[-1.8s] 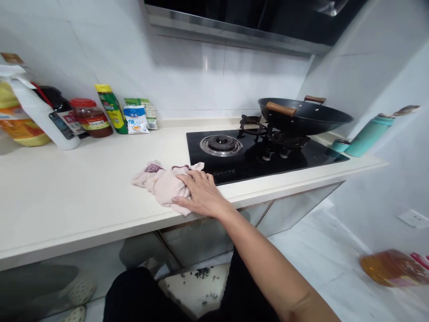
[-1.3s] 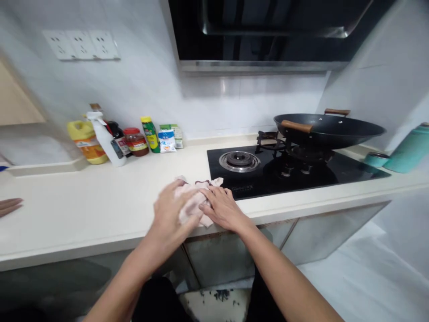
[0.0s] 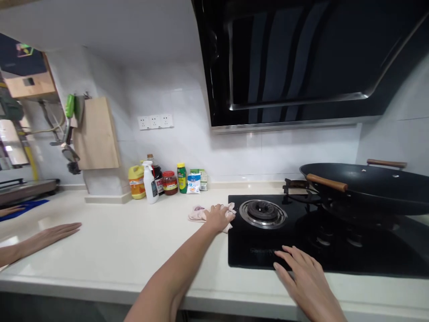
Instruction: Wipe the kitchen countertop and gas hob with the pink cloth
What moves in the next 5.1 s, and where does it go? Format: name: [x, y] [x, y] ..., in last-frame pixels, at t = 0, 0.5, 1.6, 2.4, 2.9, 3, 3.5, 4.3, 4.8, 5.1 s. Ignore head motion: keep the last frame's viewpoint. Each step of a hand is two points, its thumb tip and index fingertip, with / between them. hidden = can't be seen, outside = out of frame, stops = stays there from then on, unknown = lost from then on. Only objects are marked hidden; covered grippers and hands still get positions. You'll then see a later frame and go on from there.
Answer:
pink cloth: [212, 216] [210, 268] [191, 266] [242, 245] [240, 220] [239, 220] [233, 217] [219, 245] [221, 215] [218, 208]
left hand: [234, 216]/[229, 210] [229, 290]/[228, 266] [206, 269]/[207, 261] [273, 251]/[267, 244] [263, 221]/[257, 218] [261, 220]/[255, 216] [252, 219]/[247, 214] [239, 249]/[237, 242] [239, 213]/[237, 209] [234, 205]/[231, 203]
right hand: [277, 266]/[275, 255] [279, 268]/[277, 256] [279, 268]/[277, 256] [279, 269]/[278, 256] [278, 270]/[276, 257] [278, 270]/[276, 257] [279, 267]/[277, 257] [279, 271]/[278, 259] stops

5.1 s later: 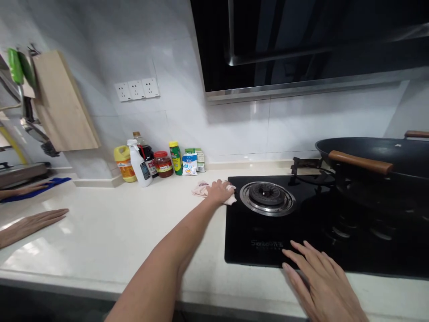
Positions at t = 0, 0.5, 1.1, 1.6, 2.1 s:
pink cloth: [214, 191] [162, 206] [192, 246] [201, 232] [203, 238]
left hand: [232, 188]/[229, 186] [183, 201]/[181, 198] [218, 256]/[215, 242] [225, 238]/[221, 214] [198, 214]/[200, 205]
right hand: [284, 272]/[283, 252] [285, 271]/[283, 254] [285, 272]/[283, 253] [278, 262]/[278, 250] [198, 225]/[201, 221]

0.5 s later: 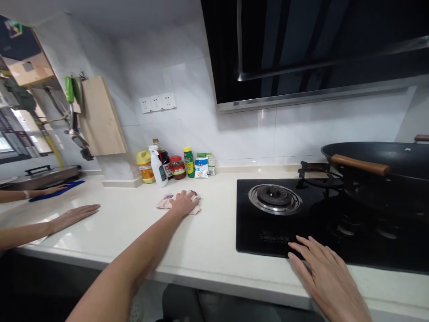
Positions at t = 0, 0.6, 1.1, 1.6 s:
pink cloth: [179, 203] [207, 236] [216, 225] [217, 230]
left hand: [198, 199]/[196, 196] [230, 245]/[228, 233] [236, 229]/[233, 210] [212, 209]/[214, 201]
right hand: [291, 260]/[290, 247] [291, 262]/[290, 247] [284, 253]/[286, 244] [213, 219]/[214, 216]

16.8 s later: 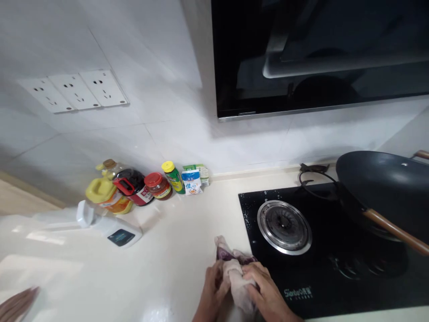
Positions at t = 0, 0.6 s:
pink cloth: [235, 279] [242, 271]
left hand: [227, 277]/[224, 262] [217, 265]/[216, 275]
right hand: [249, 286]/[244, 282] [271, 266]/[263, 267]

